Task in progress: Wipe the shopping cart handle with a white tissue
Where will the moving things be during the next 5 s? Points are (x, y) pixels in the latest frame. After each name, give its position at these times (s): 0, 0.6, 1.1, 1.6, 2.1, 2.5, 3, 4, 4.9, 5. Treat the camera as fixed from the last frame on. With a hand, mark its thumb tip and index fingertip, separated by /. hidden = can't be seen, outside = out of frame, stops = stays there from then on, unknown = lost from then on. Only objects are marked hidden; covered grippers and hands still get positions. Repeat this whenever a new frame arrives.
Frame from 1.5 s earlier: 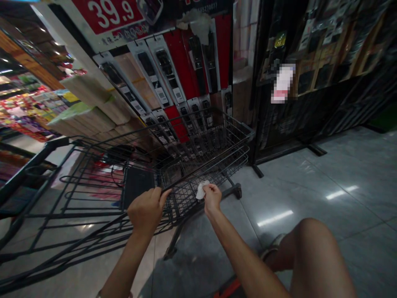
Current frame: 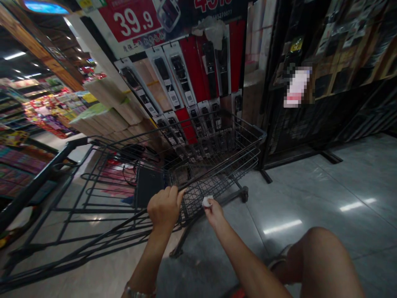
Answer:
white tissue: (207, 201) (195, 190) (198, 197) (201, 200) (205, 201) (190, 197) (178, 204) (200, 203) (206, 208) (205, 208)
black wire shopping cart: (158, 184) (156, 184) (156, 185) (157, 183) (155, 185) (151, 186) (145, 190) (146, 194) (150, 204) (152, 205)
left hand: (184, 189)/(175, 194) (186, 187)/(177, 193) (187, 187)/(179, 193) (187, 187)/(179, 193) (188, 187)/(179, 193) (179, 195)/(174, 187) (140, 221)/(133, 215) (151, 215)/(143, 214) (168, 225)/(161, 222) (171, 226)/(163, 223)
right hand: (206, 199)/(210, 201) (196, 191)/(198, 189) (200, 194)/(203, 194) (204, 196)/(206, 195) (207, 196)/(210, 197) (193, 195)/(198, 194) (183, 200)/(184, 201) (198, 203)/(199, 202) (204, 209)/(207, 203) (203, 210)/(207, 203)

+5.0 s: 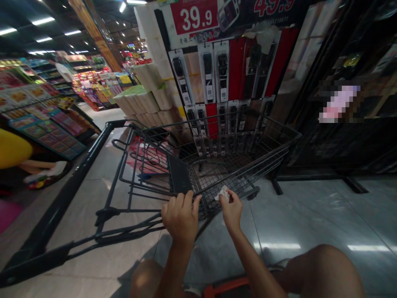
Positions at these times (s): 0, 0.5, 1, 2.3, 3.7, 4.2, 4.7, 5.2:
white tissue: (222, 194) (220, 200) (229, 200) (222, 203) (225, 215) (227, 208) (239, 206) (241, 206)
black wire shopping cart: (185, 176) (190, 177) (192, 177) (191, 179) (195, 185) (195, 183) (200, 185) (206, 187)
left hand: (198, 197)/(191, 193) (205, 199)/(199, 196) (205, 198)/(201, 195) (209, 201)/(205, 191) (210, 215)/(209, 203) (217, 207)/(214, 194) (231, 201)/(229, 189) (222, 218)/(218, 201)
right hand: (221, 195)/(223, 191) (221, 201)/(221, 201) (228, 203)/(227, 202) (222, 205)/(219, 208) (223, 214)/(222, 218) (225, 209)/(224, 212) (238, 206)/(237, 209) (244, 207)/(243, 203)

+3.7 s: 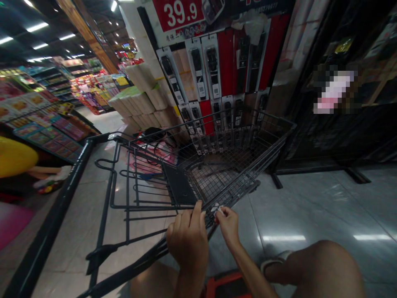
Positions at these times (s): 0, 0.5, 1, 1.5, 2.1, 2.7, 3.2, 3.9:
white tissue: (219, 212) (222, 205) (233, 202) (233, 203) (222, 206) (219, 211) (207, 219) (221, 210)
black wire shopping cart: (185, 185) (185, 182) (190, 185) (193, 187) (194, 184) (191, 184) (192, 183) (197, 176)
left hand: (201, 213)/(199, 201) (207, 205)/(204, 193) (221, 198)/(219, 187) (210, 216)/(205, 200) (196, 218)/(194, 210) (199, 217)/(197, 209) (196, 219)/(196, 208) (198, 215)/(199, 204)
right hand: (217, 211)/(216, 214) (219, 206)/(218, 209) (231, 202)/(231, 205) (236, 204)/(235, 199) (225, 206)/(220, 200) (222, 209)/(220, 209) (210, 228)/(203, 222) (223, 213)/(220, 212)

